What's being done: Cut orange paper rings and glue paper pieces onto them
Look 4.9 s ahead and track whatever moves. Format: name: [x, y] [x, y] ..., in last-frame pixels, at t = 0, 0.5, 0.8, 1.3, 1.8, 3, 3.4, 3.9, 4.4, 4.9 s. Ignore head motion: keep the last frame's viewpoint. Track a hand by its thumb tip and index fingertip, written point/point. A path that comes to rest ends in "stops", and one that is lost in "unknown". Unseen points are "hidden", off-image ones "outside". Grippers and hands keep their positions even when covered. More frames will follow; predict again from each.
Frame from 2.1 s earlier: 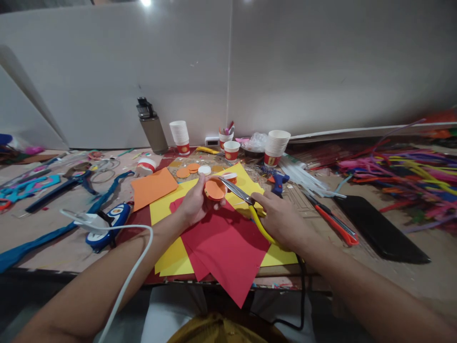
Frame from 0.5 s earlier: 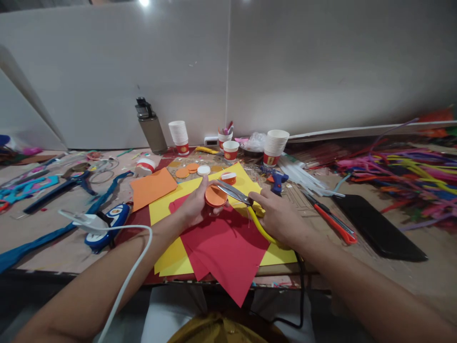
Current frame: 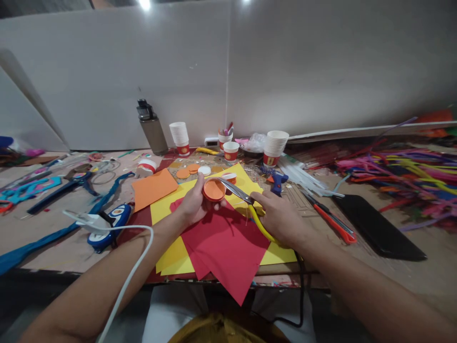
left hand: [204, 172]/[224, 185] [211, 175]/[226, 194] [204, 171]/[222, 193] [207, 174]/[222, 189] [205, 172]/[221, 192] [204, 171]/[223, 192] [209, 175]/[224, 192] [206, 172]/[222, 196] [206, 174]/[224, 187] [205, 172]/[223, 191]

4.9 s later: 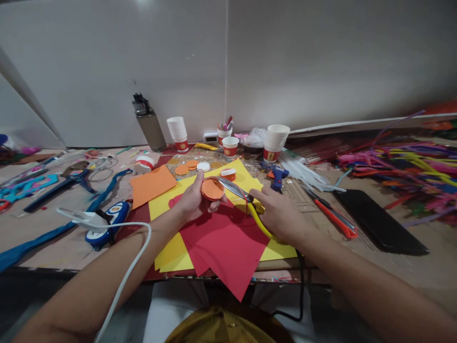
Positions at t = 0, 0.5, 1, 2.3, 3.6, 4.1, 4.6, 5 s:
left hand: [203, 168]/[222, 187] [206, 170]/[220, 196] [200, 165]/[221, 174] [204, 167]/[220, 181] [210, 171]/[222, 192] [202, 168]/[222, 183] [210, 173]/[223, 188] [207, 170]/[219, 197]

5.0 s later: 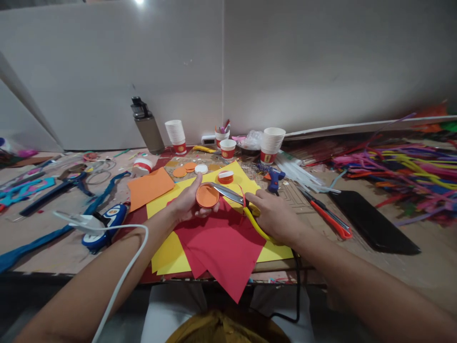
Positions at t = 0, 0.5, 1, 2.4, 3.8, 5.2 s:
yellow-handled scissors: [245, 204] [253, 195] [255, 194] [248, 199] stops
cut paper cup ring with orange disc: [207, 195] [212, 185] [212, 180] [216, 192] stops
thin red paper trimming: [243, 200] [252, 193] [253, 189] [247, 198] stops
left hand: [204, 173]/[216, 199] [207, 174]/[218, 173] [206, 175]/[216, 169] [208, 176]/[226, 189] [206, 176]/[222, 187] [210, 176]/[224, 184]
right hand: [250, 207]/[245, 201] [251, 199]/[248, 194] [254, 197]/[248, 185] [253, 206]/[247, 196] stops

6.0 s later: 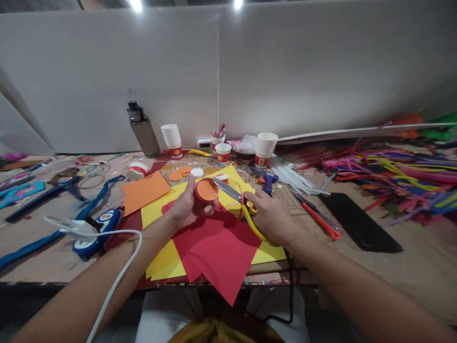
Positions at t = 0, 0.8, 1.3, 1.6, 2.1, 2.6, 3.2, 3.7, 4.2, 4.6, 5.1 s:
yellow-handled scissors: [243, 202] [244, 201] [244, 201] [244, 203] [250, 194] [240, 198] [238, 200] [250, 194] [260, 192] [252, 195] [247, 193]
cut paper cup ring with orange disc: [206, 191] [210, 191] [208, 190] [205, 190] [204, 195] [220, 215] [222, 199] [219, 194] [221, 187] [216, 187] [216, 191]
thin red paper trimming: [242, 201] [243, 199] [243, 200] [242, 202] [247, 198] [238, 204] [233, 206] [246, 192] [261, 191] [254, 190] [248, 191]
left hand: [194, 174]/[215, 192] [203, 178]/[218, 181] [203, 176]/[217, 181] [199, 174]/[211, 184] [201, 177]/[217, 192] [220, 191]/[227, 223] [230, 201]/[230, 196] [222, 206]/[228, 188] [221, 198]/[221, 177] [208, 185]/[218, 179] [207, 185]/[220, 180]
right hand: [251, 207]/[244, 199] [253, 206]/[244, 197] [252, 207]/[244, 199] [256, 209]/[243, 201] [244, 201]/[243, 200] [231, 212]/[230, 194] [233, 210]/[231, 201] [241, 202]/[239, 190] [257, 198]/[254, 184] [246, 201]/[247, 189] [244, 202]/[245, 189]

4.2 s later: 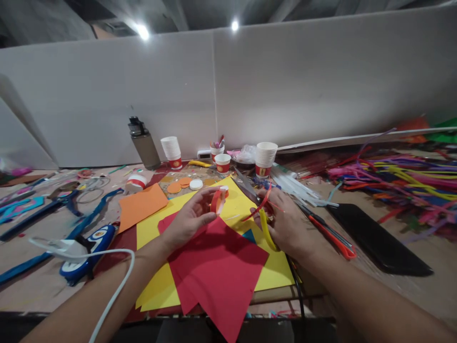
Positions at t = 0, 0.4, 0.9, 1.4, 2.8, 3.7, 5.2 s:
yellow-handled scissors: [260, 205] [252, 208] [246, 207] [243, 210] [245, 213] stops
cut paper cup ring with orange disc: [218, 201] [213, 201] [212, 205] [214, 210] [209, 210] [206, 215] [203, 207]
thin red paper trimming: [261, 204] [253, 203] [248, 204] [243, 207] [244, 211] stops
left hand: [217, 213]/[217, 190] [203, 199]/[215, 192] [202, 200]/[216, 193] [203, 198]/[221, 201] [198, 192]/[217, 200] [200, 193]/[215, 214] [194, 187]/[213, 202]
right hand: [256, 211]/[254, 197] [245, 216]/[246, 202] [243, 216]/[244, 202] [243, 217]/[241, 204] [251, 221]/[244, 210] stops

